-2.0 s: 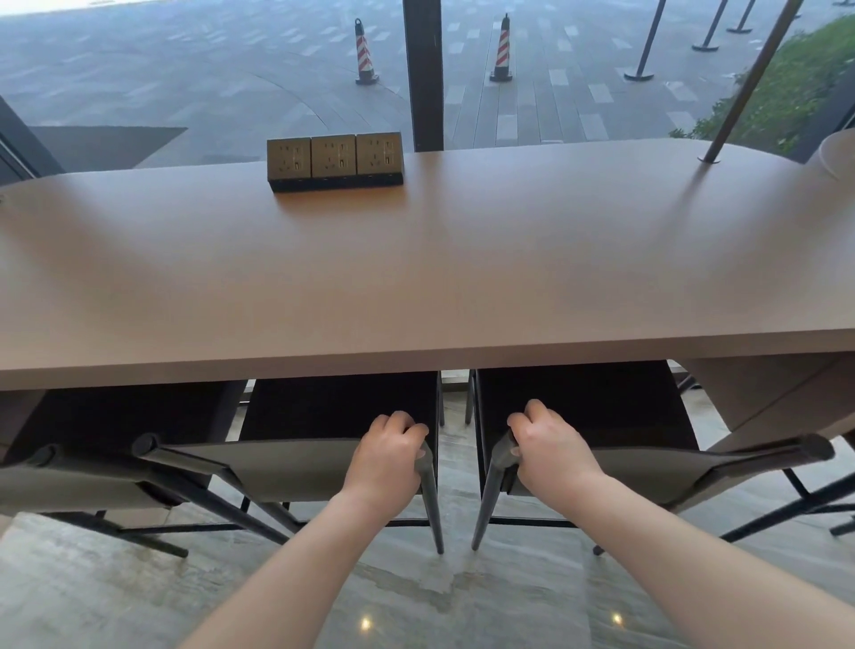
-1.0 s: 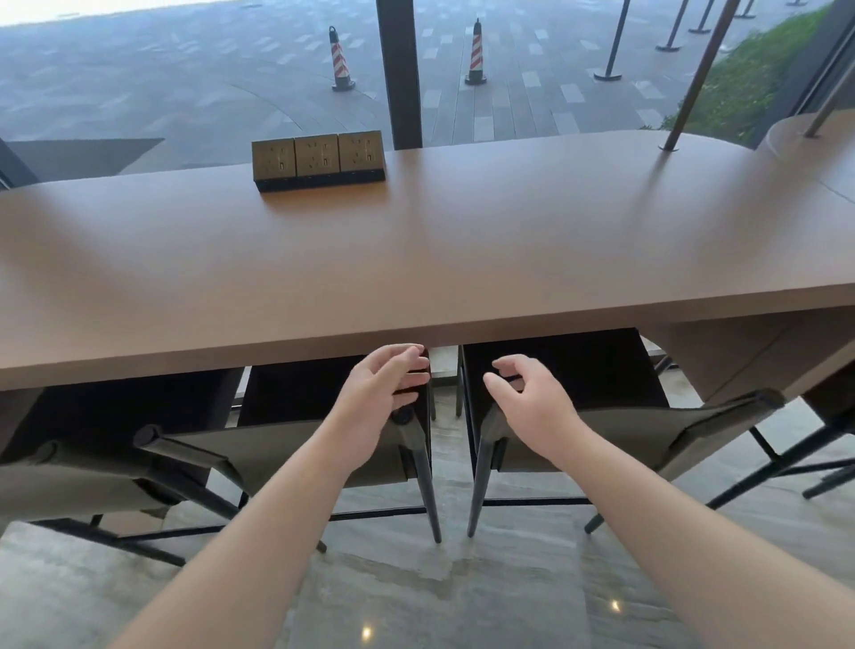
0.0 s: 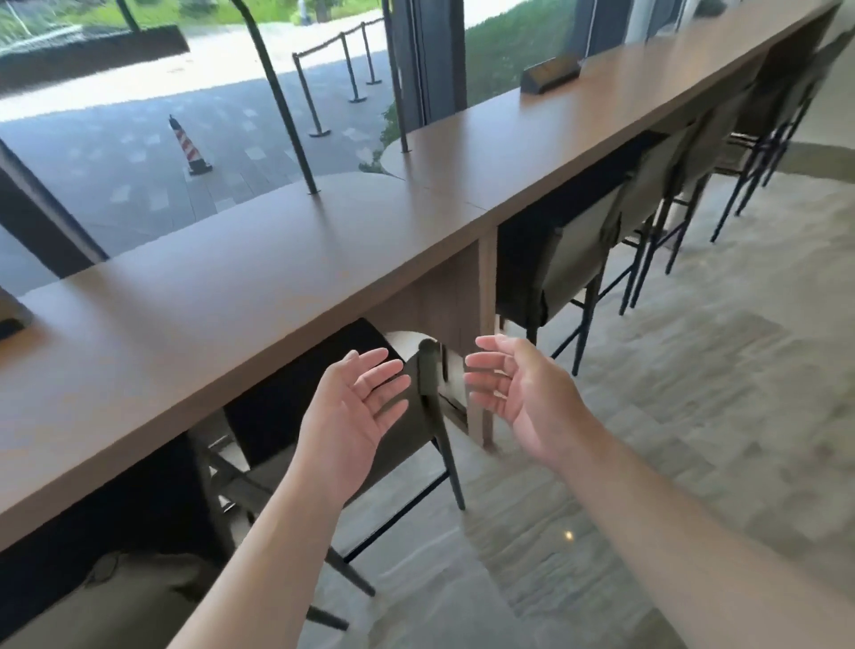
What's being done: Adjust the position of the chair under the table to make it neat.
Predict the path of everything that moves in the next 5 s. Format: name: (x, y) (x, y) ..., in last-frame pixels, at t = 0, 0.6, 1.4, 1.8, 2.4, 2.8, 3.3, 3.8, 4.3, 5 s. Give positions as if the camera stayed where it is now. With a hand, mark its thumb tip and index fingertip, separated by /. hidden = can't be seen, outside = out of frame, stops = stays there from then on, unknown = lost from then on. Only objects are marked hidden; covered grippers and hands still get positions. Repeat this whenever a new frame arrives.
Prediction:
dark bar chair with gray backrest: (568, 257) (568, 257) (568, 257) (568, 257) (568, 257) (568, 257) (568, 257) (568, 257) (568, 257) (583, 238)
left hand: (360, 355)/(384, 353) (714, 221)/(726, 229) (676, 136)/(693, 140) (695, 116)/(706, 121) (748, 104)/(750, 110) (714, 105)/(713, 110) (660, 129)/(661, 129) (638, 148)/(639, 145) (652, 153)/(646, 153) (631, 183)/(619, 175)
right hand: (497, 342)/(475, 344) outside/(850, 242) (806, 136)/(787, 138) (806, 122)/(789, 123) outside/(838, 114) (807, 111)/(790, 118) (739, 101)/(730, 105) (671, 133)/(666, 135) (660, 136)/(649, 138) (653, 157)/(633, 156)

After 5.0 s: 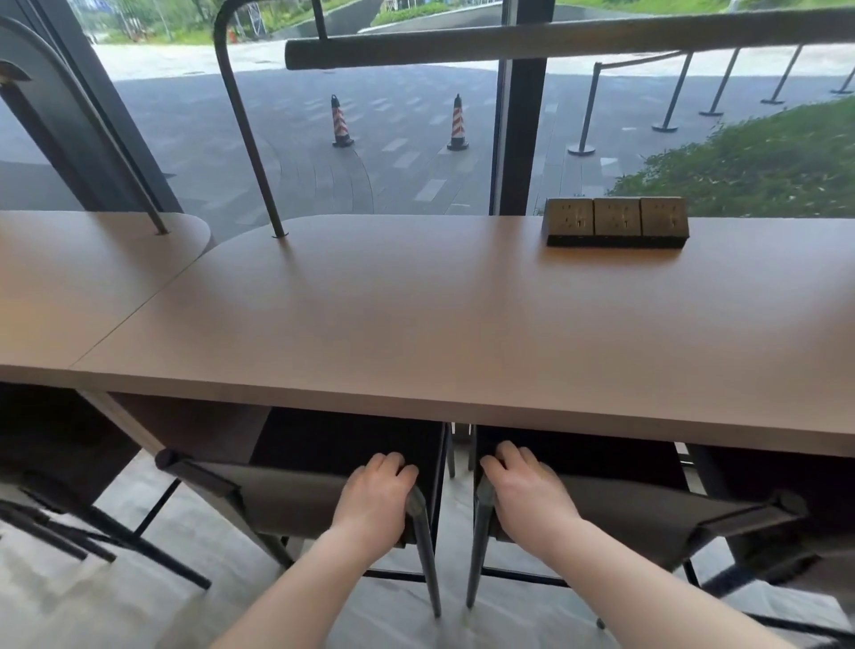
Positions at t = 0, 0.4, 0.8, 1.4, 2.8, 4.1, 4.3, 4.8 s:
left hand: (393, 494)/(413, 463) (393, 494)/(414, 469) (408, 482)/(425, 458) (406, 481)/(420, 463) (532, 557)/(540, 487) (524, 540)/(533, 494) (534, 523)/(536, 494) (535, 528)/(541, 499)
right hand: (512, 491)/(487, 456) (512, 492)/(488, 455) (511, 493)/(489, 457) (523, 496)/(495, 467) (808, 564)/(762, 512) (799, 567)/(766, 528) stops

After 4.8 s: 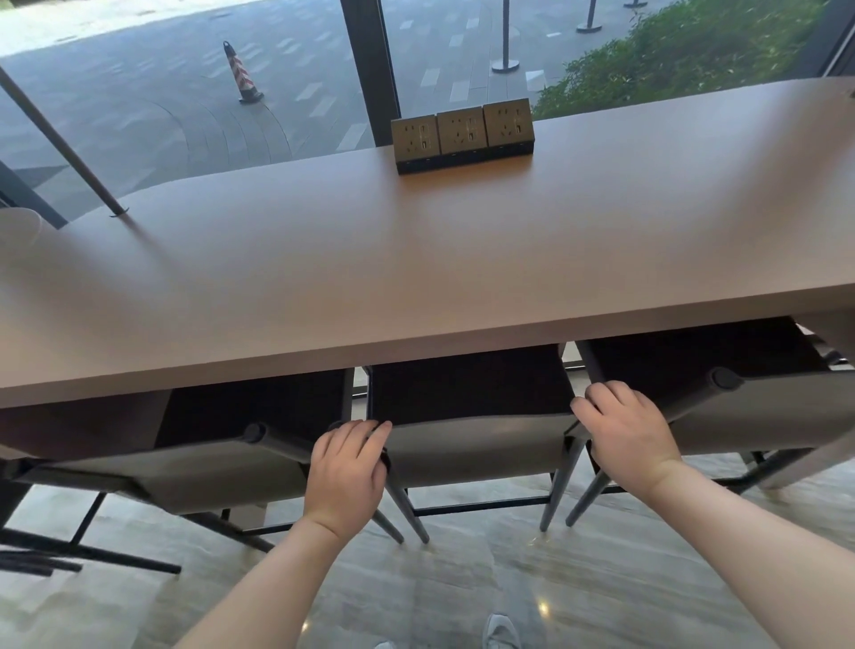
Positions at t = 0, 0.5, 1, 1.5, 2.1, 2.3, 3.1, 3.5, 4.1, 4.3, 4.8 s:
left hand: (373, 457)/(384, 429) (377, 451)/(385, 423) (410, 468)/(421, 433) (551, 500)/(566, 455) (763, 393)/(772, 380) (796, 375)/(798, 369) (745, 390)/(730, 368) (724, 391)/(732, 379) (732, 386)/(732, 374) (736, 387)/(734, 381) (823, 370)/(804, 358)
right hand: (617, 438)/(589, 411) (608, 445)/(585, 413) (565, 460)/(561, 441) (696, 501)/(689, 475) outside outside outside outside outside outside outside

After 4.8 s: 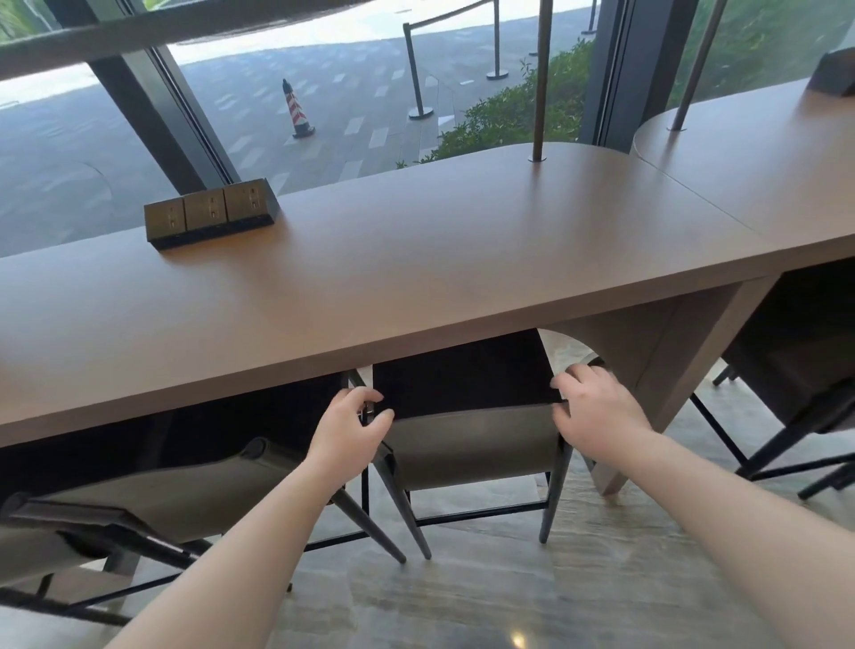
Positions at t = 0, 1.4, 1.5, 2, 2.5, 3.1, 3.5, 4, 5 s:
dark bar chair with gray backrest: (802, 348) (802, 348) (802, 348) (802, 348) (802, 348) (802, 348) (802, 348) (802, 348) outside
left hand: (388, 408)/(385, 398) (736, 525)/(773, 524) outside unknown
right hand: (560, 400)/(556, 385) outside outside unknown

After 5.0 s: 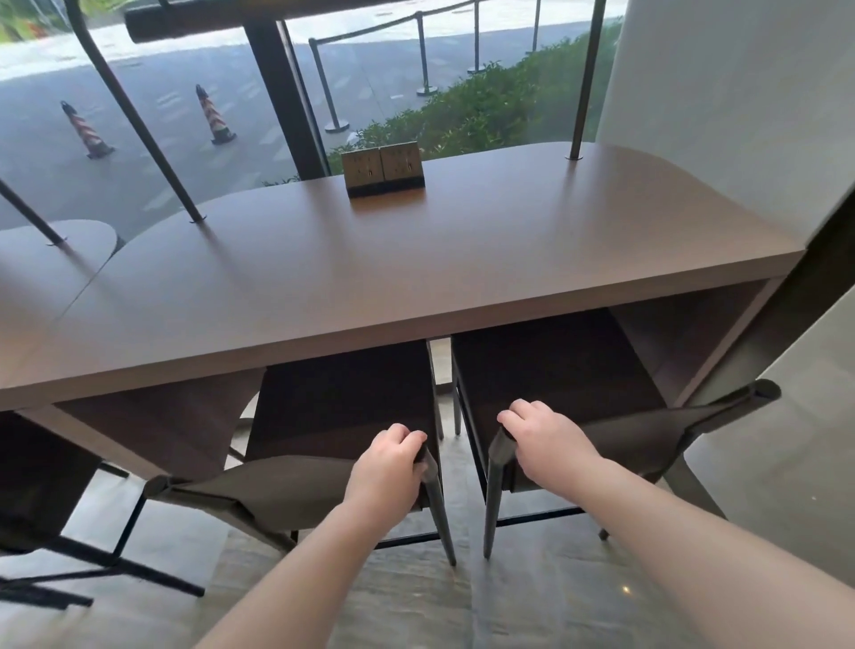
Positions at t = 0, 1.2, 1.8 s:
left hand: (421, 456)/(422, 432) (421, 448)/(426, 434) (434, 429)/(432, 411)
right hand: (529, 441)/(503, 421) (544, 457)/(511, 429) (485, 425)/(485, 402)

